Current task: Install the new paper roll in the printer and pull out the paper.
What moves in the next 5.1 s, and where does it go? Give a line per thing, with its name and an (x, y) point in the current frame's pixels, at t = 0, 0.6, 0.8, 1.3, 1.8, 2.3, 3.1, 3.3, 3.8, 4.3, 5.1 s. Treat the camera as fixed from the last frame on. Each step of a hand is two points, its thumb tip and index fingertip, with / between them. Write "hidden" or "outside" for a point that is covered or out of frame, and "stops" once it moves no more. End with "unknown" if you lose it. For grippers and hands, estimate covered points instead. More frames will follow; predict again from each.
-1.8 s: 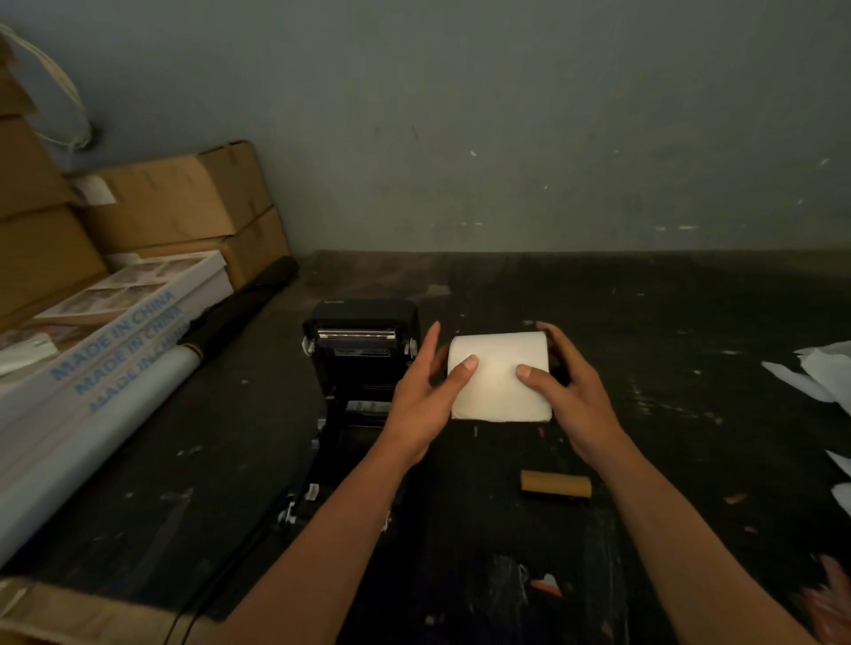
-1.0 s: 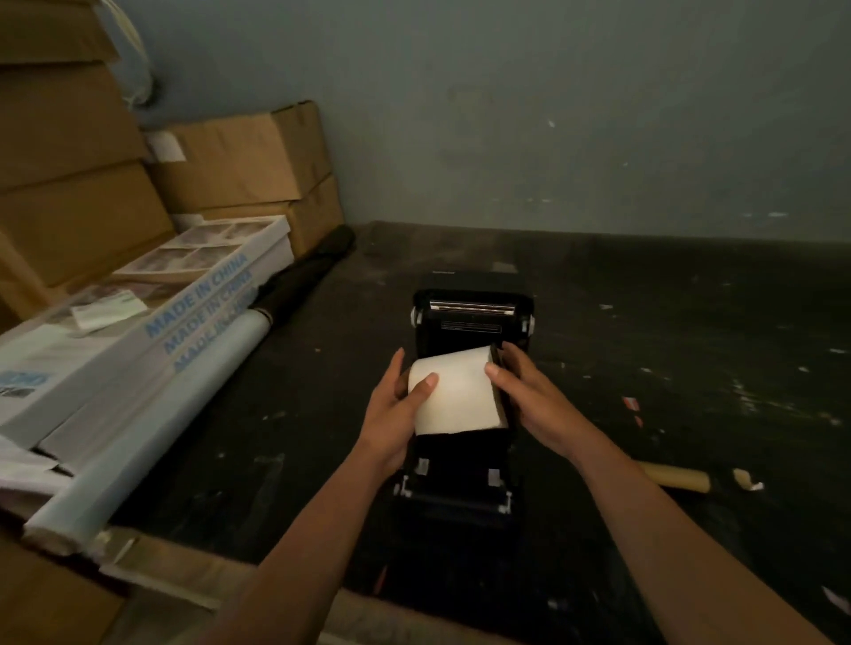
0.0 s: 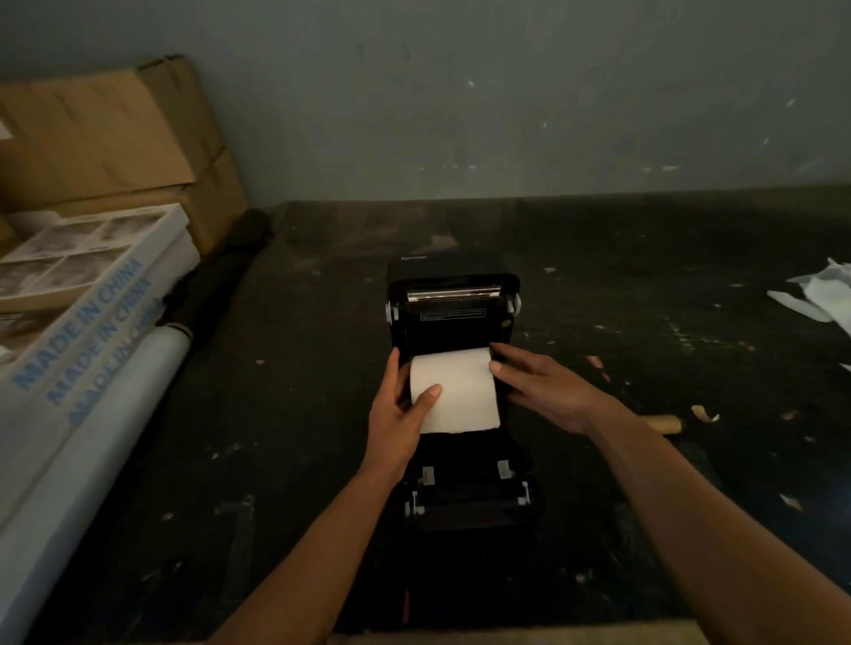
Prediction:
white paper roll: (453, 390) (455, 396) (455, 400) (459, 405) (459, 401) (461, 405) (462, 411) stops
left hand: (442, 386)/(401, 347) (445, 398)/(404, 351) (446, 403)/(406, 356) (452, 413)/(407, 368) (456, 404)/(409, 358) (456, 413)/(406, 371) (459, 412)/(404, 376) (459, 418)/(402, 375) (436, 440)/(405, 399) (446, 445)/(397, 390) (439, 456)/(400, 397)
right hand: (487, 369)/(486, 344) (484, 388)/(486, 352) (485, 391)/(487, 354) (487, 392)/(486, 357) (488, 395)/(490, 357) (487, 395)/(486, 356) (488, 426)/(497, 381) (485, 429)/(497, 386) (493, 441)/(509, 408) (489, 448)/(519, 391) (496, 448)/(511, 392)

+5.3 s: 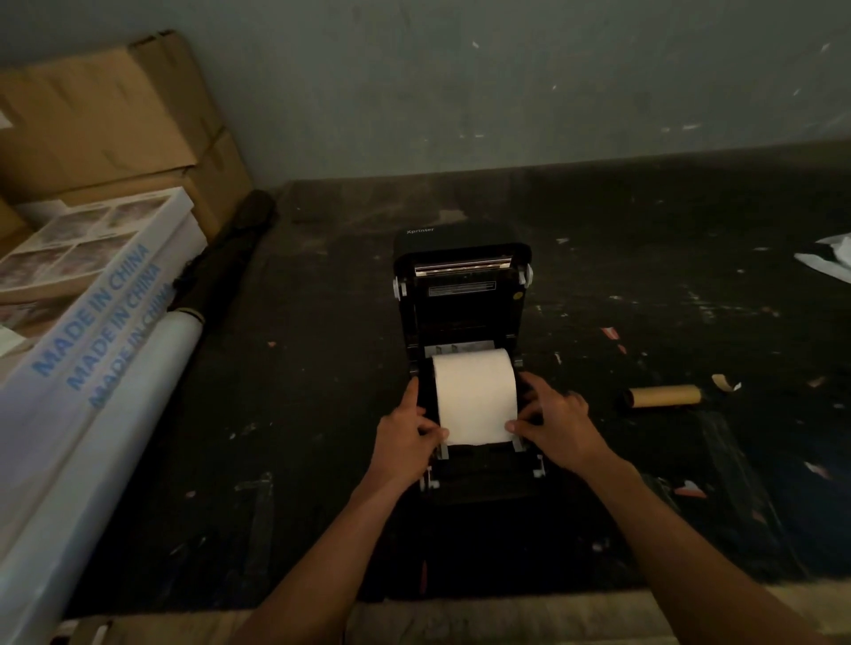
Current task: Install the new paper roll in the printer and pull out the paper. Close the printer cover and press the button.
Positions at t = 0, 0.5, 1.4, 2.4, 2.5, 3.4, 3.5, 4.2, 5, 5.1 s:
left hand: (448, 430)/(413, 373) (453, 434)/(437, 375) (483, 464)/(465, 398) (468, 454)/(475, 399) (471, 449)/(477, 395) (476, 443)/(495, 386) (475, 443)/(496, 387) (483, 454)/(486, 385) (481, 455)/(483, 398) (480, 456)/(482, 399)
right hand: (507, 423)/(520, 368) (507, 421)/(519, 367) (505, 424)/(520, 372) (499, 451)/(495, 397) (498, 449)/(494, 396) (499, 442)/(494, 403) (500, 443)/(496, 403) (498, 449)/(488, 408) (500, 459)/(492, 412) (504, 459)/(492, 413)

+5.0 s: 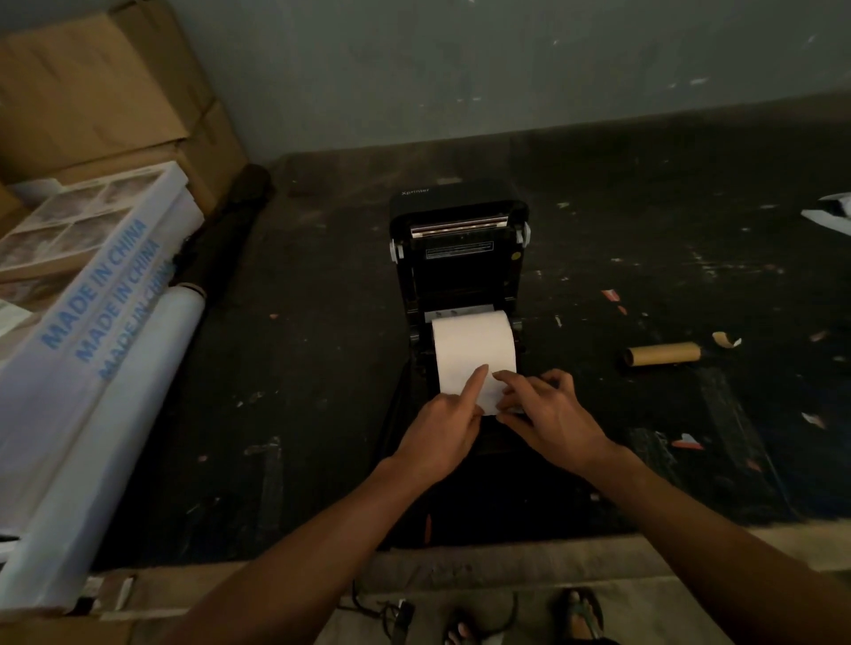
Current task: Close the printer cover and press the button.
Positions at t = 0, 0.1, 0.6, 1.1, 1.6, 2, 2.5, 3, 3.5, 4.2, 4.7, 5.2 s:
black printer cover: (460, 241) (460, 241) (460, 241) (460, 241) (460, 241) (460, 241) (460, 241) (460, 241) (458, 242) (477, 300) (481, 360) (476, 358)
left hand: (481, 413)/(482, 358) (480, 413)/(481, 358) (474, 429)/(467, 377) (479, 447)/(454, 380) (486, 463)/(454, 397) (490, 484)/(457, 413) (490, 498)/(466, 427) (420, 251)/(373, 195) (433, 183)/(384, 169) (462, 304)/(378, 259) (472, 433)/(395, 344) (461, 395)/(399, 328)
right hand: (500, 416)/(491, 371) (504, 416)/(491, 371) (508, 430)/(497, 381) (515, 441)/(513, 382) (519, 458)/(517, 397) (523, 479)/(523, 414) (522, 490)/(519, 426) (534, 269)/(547, 222) (490, 180)/(524, 164) (511, 301)/(545, 237) (527, 427)/(558, 333) (510, 366)/(550, 315)

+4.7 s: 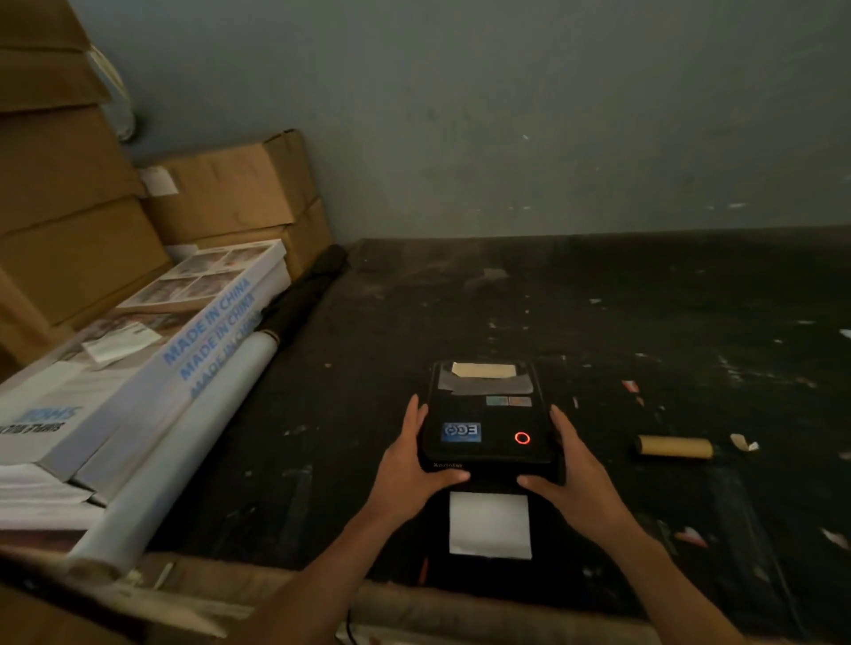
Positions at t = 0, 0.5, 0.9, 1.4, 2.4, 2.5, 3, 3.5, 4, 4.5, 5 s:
left hand: (469, 477)/(416, 392) (462, 440)/(423, 381) (459, 451)/(418, 396) (458, 453)/(418, 398) (455, 453)/(422, 402) (455, 453)/(422, 403) (456, 452)/(424, 403) (456, 452)/(424, 405) (452, 449)/(412, 413) (454, 450)/(408, 409) (454, 447)/(412, 418)
right hand: (518, 481)/(554, 403) (509, 424)/(550, 387) (513, 437)/(552, 405) (519, 438)/(557, 411) (513, 436)/(554, 412) (514, 435)/(554, 413) (512, 436)/(553, 412) (512, 437)/(551, 412) (525, 450)/(563, 442) (523, 447)/(566, 431) (524, 445)/(561, 434)

